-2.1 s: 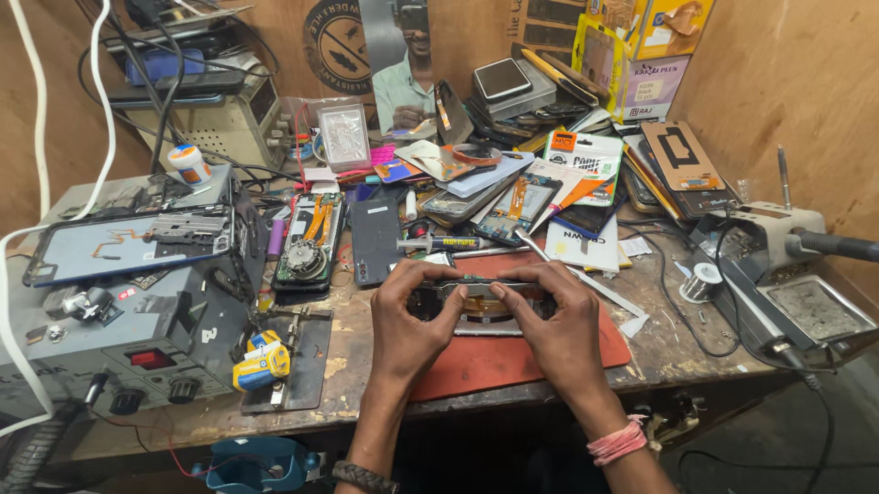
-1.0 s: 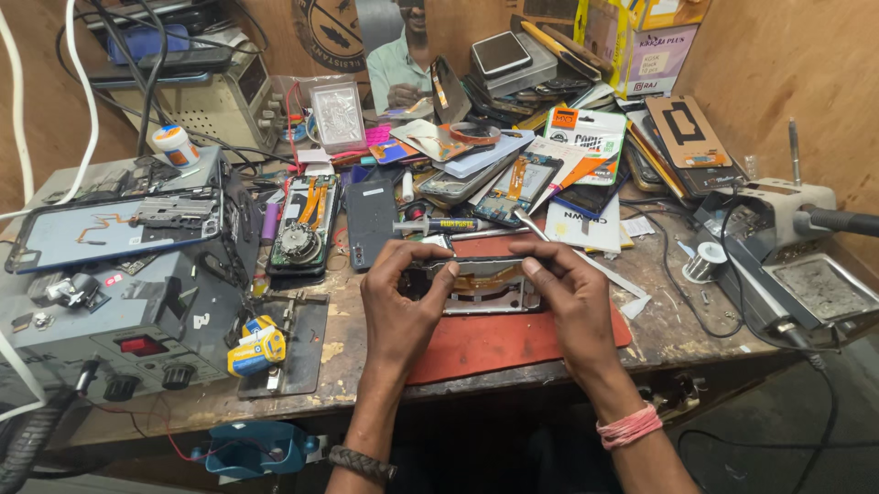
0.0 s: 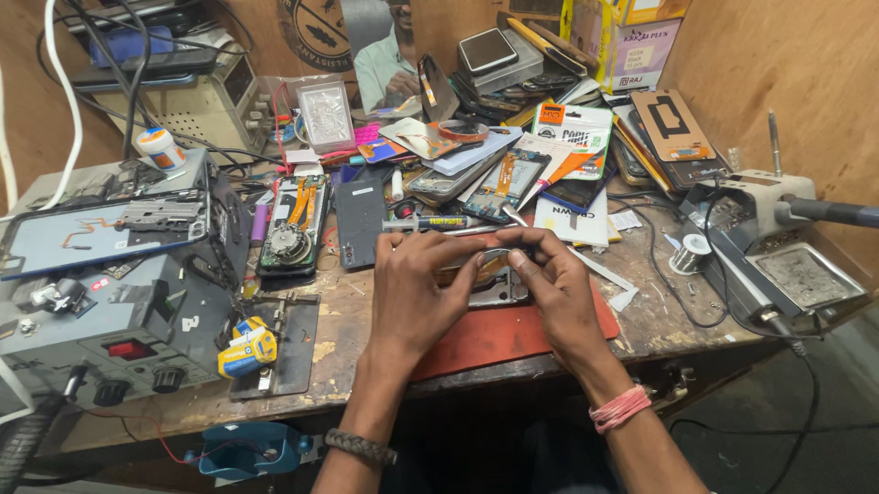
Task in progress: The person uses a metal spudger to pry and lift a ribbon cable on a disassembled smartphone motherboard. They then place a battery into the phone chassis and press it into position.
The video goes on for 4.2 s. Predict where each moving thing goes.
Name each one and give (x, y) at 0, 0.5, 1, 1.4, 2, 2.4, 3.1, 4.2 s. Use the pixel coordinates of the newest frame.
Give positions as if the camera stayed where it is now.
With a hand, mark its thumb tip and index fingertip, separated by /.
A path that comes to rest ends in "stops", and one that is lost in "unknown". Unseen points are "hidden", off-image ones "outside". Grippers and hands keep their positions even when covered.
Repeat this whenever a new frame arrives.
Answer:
right hand: (512, 258)/(501, 238) (513, 261)/(509, 238) (510, 259)/(514, 243) (516, 251)/(518, 246) (506, 257)/(509, 246) (507, 254)/(512, 249) (513, 255)/(535, 238) (511, 264)/(506, 243)

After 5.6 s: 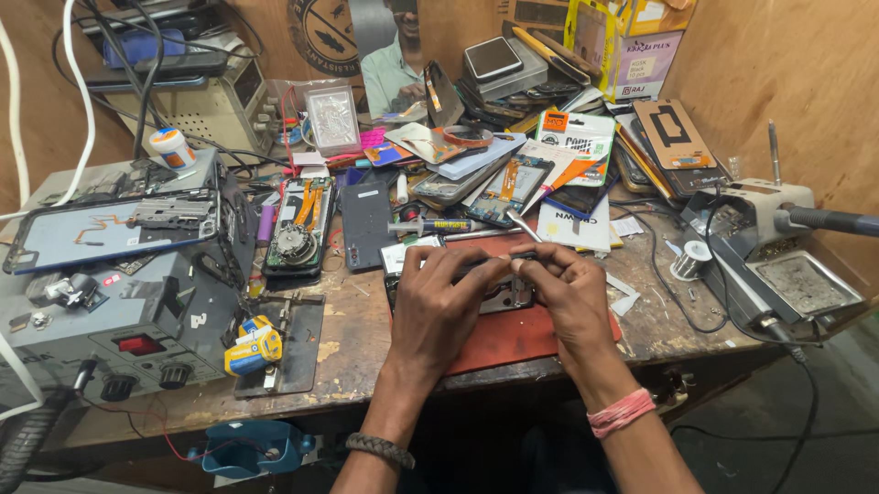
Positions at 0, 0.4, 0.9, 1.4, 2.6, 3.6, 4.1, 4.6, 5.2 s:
disassembled smartphone chassis with orange ribbon cable: (492, 288) (491, 287) (474, 277) (468, 302) (464, 302) (465, 298) (466, 283) stops
flat metal spudger: (617, 284) (617, 284) (617, 284) (617, 284) hidden (555, 221) stops
left hand: (491, 278)/(507, 257) (491, 277)/(505, 255) (407, 244)/(412, 228) (410, 282)/(422, 267) (449, 342)/(414, 272) (450, 339)/(447, 289) (518, 292)/(497, 252) (518, 294)/(508, 257) (518, 294)/(497, 251)
right hand: (519, 266)/(513, 254) (522, 270)/(516, 254) (533, 250)/(531, 235) (516, 266)/(514, 244) (540, 265)/(559, 245) (536, 235)/(537, 233) stops

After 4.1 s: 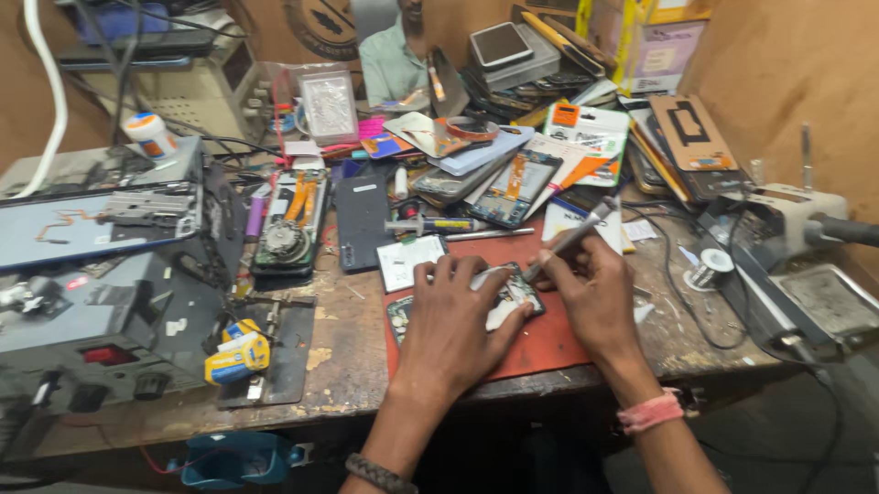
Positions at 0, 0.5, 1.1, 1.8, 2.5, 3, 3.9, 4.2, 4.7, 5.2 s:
flat metal spudger: (570, 239) (571, 239) (572, 242) (567, 246) (578, 244) (579, 247) (565, 247) (567, 249) (579, 256) (584, 258)
left hand: (530, 312)/(508, 268) (530, 315)/(520, 273) (530, 314)/(508, 266) (529, 315)/(521, 280) (518, 314)/(518, 279) (497, 308)/(518, 279) (498, 308)/(520, 274) (498, 310)/(522, 274) (497, 312)/(519, 277) (495, 316)/(518, 283)
right hand: (543, 254)/(546, 247) (547, 258)/(548, 252) (548, 255)/(548, 252) (537, 258)/(534, 246) (553, 251)/(552, 253) (556, 253)/(556, 263) (525, 272)/(541, 279) (531, 271)/(548, 279) (528, 276)/(553, 288) (542, 257)/(550, 268)

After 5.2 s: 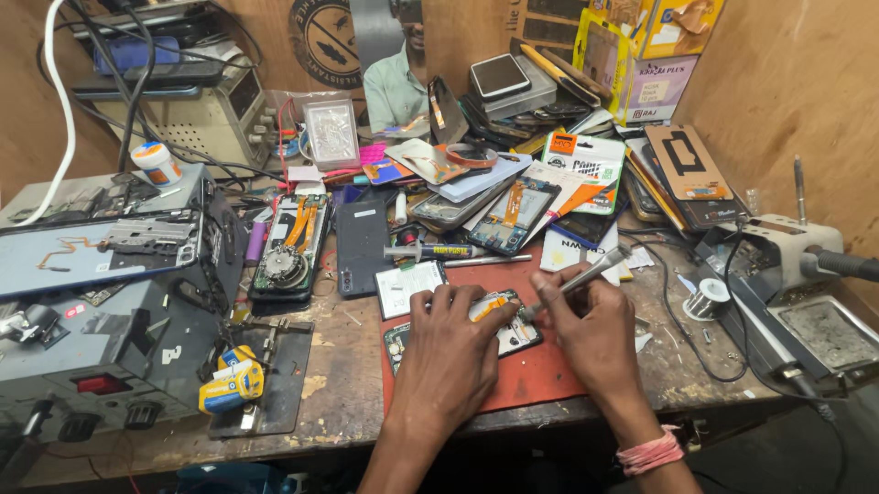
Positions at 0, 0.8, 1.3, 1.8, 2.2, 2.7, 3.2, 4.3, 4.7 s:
disassembled smartphone chassis with orange ribbon cable: (472, 328) (466, 336) (475, 340) (468, 344) (469, 343) (462, 345) stops
flat metal spudger: (578, 281) (579, 295) (582, 296) (535, 286) (448, 321) (479, 300) (466, 307) (474, 305) (477, 313)
left hand: (489, 341)/(512, 307) (464, 380)/(455, 303) (470, 385)/(465, 313) (458, 385)/(436, 305) (454, 385)/(414, 286) (422, 367)/(417, 295) (422, 368)/(419, 296) (417, 365)/(421, 306) (417, 366)/(422, 306)
right hand: (536, 280)/(544, 291) (560, 295)/(558, 316) (547, 290)/(542, 297) (502, 307)/(501, 293) (430, 354)/(434, 340) (450, 324)/(452, 311) (443, 337)/(447, 335) (449, 328)/(455, 322) (447, 324)/(443, 312)

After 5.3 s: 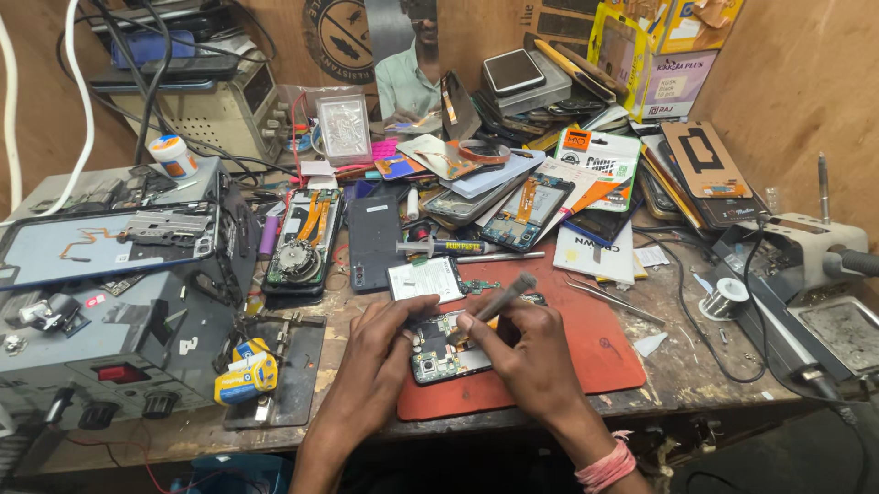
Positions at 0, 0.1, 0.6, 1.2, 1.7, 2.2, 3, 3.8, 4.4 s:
flat metal spudger: (494, 306) (496, 302) (500, 300) (497, 298) (508, 294) stops
left hand: (403, 337)/(431, 299) (401, 338)/(431, 300) (399, 341)/(428, 297) (415, 348)/(431, 296) (416, 356)/(429, 305) (424, 367)/(427, 344) (433, 370)/(426, 334) (435, 359)/(428, 344) (428, 359)/(424, 340)
right hand: (463, 318)/(466, 317) (471, 319)/(470, 318) (473, 312)/(472, 308) (467, 314)/(473, 314) (478, 301)/(481, 302) stops

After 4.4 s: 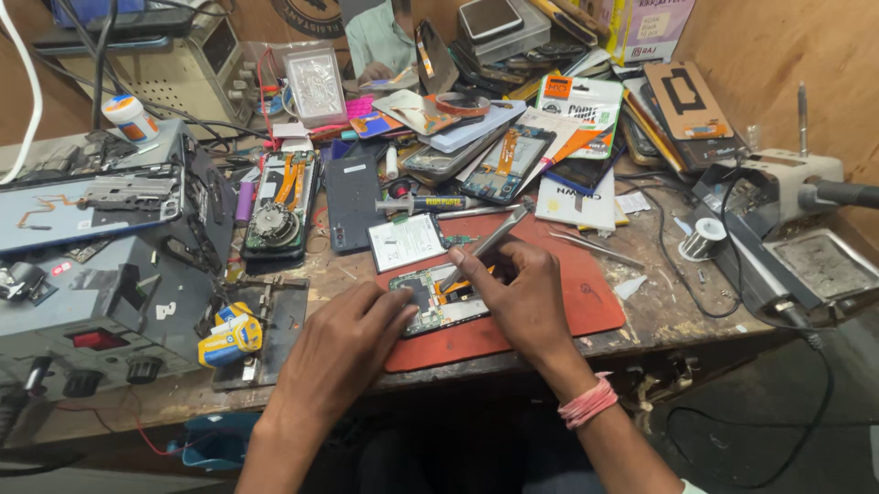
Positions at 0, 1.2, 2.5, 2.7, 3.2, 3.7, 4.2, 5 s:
disassembled smartphone chassis with orange ribbon cable: (453, 296) (447, 298) (458, 304) (457, 307) (448, 290) (471, 287) (455, 294) (445, 292)
flat metal spudger: (482, 248) (463, 262) (600, 260) stops
white phone battery: (405, 242) (405, 242) (405, 246) (399, 242) (379, 235) (455, 255) (500, 241) (463, 284)
left hand: (408, 317)/(402, 299) (445, 338)/(406, 240) (415, 274)/(383, 220) (415, 270)/(366, 218) (375, 233)/(366, 225) (468, 272)/(433, 262) (423, 290)/(425, 271) (402, 282)/(409, 266)
right hand: (456, 255)/(463, 262) (438, 276)/(431, 266) (495, 320)/(493, 249) (490, 336)/(483, 258) (474, 317)/(470, 249) (454, 290)/(469, 223) (486, 279)/(503, 217) (465, 325)/(462, 257)

